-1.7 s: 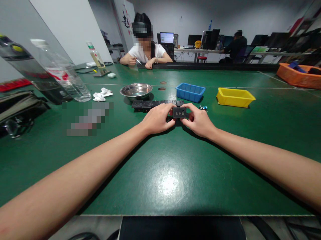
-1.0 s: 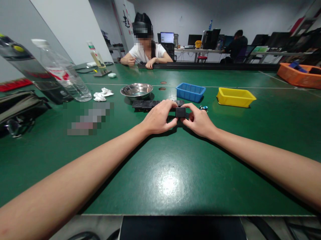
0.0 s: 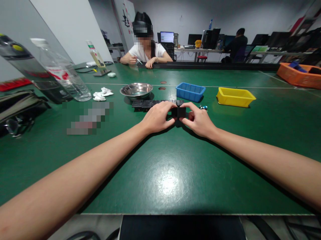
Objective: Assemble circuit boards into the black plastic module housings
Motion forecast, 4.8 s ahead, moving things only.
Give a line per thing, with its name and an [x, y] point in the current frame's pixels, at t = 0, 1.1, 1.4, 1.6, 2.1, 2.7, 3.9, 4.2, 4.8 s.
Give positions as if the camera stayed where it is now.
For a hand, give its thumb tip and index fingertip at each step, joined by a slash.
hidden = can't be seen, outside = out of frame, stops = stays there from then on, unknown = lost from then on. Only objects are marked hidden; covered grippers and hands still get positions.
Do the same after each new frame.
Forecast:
flat black plastic housing cover: hidden hidden [188, 116] [188, 116] [188, 116] [188, 115] [184, 107] stops
right hand: [182, 119]/[179, 110] [184, 120]/[181, 109] [193, 110]/[191, 105] [194, 107]/[193, 105] [181, 119]/[179, 111] [187, 118]/[184, 118] [186, 111]/[184, 104] [185, 112]/[185, 104] [184, 114]/[185, 107]

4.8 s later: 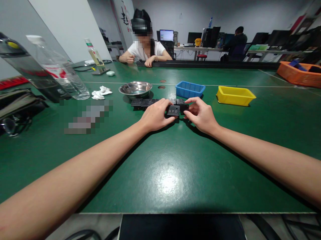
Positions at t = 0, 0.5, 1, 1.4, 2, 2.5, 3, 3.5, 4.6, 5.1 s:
flat black plastic housing cover: [184, 107] [184, 107] [185, 114] stops
left hand: [175, 117]/[173, 108] [174, 115]/[172, 107] [173, 116]/[173, 107] [175, 118]/[177, 108] [178, 118]/[177, 110] [177, 119]/[177, 111] [177, 119]/[177, 111] [174, 120]/[177, 110] [175, 127]/[177, 116] [178, 127]/[176, 118]
right hand: [184, 113]/[185, 106] [188, 109]/[185, 107] [188, 115]/[181, 115] [188, 118]/[181, 112] [183, 119]/[180, 111] [183, 119]/[180, 112] [183, 119]/[180, 112] [181, 118]/[180, 111] [183, 122]/[179, 113] [182, 123]/[177, 112]

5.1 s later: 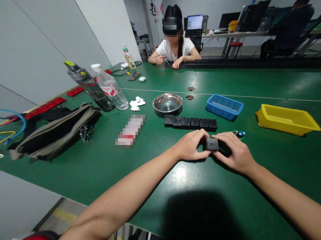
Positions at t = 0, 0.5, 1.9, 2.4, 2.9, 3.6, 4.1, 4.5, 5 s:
black plastic module housing marked SPD: [212, 144] [209, 145] [199, 138] [202, 139] [203, 134] stops
flat black plastic housing cover: [221, 142] [221, 142] [221, 142] [221, 146] [220, 148] [216, 146] stops
left hand: [210, 152]/[208, 141] [210, 149]/[208, 140] [195, 141]/[196, 129] [199, 142]/[200, 130] [201, 147]/[199, 143] [210, 151]/[209, 142] [210, 150]/[208, 141] [210, 150]/[209, 140] [209, 148]/[209, 137]
right hand: [214, 149]/[211, 138] [215, 148]/[212, 139] [221, 144]/[217, 142] [221, 148]/[213, 140] [217, 150]/[216, 142] [215, 154]/[214, 140] [217, 152]/[215, 140] [217, 151]/[216, 140] [218, 150]/[217, 139]

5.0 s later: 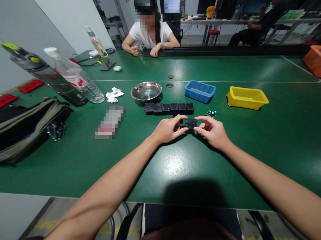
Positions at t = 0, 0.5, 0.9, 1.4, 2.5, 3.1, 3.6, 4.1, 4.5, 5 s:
left hand: [187, 129]/[187, 120] [187, 129]/[187, 120] [188, 129]/[188, 119] [192, 133]/[192, 124] [192, 133]/[192, 123] [187, 128]/[187, 120] stops
right hand: [194, 129]/[193, 121] [193, 129]/[193, 120] [194, 128]/[195, 121] [189, 136]/[188, 135] [191, 130]/[193, 135] [196, 123]/[198, 128] [197, 125]/[195, 117] [195, 126]/[194, 117] stops

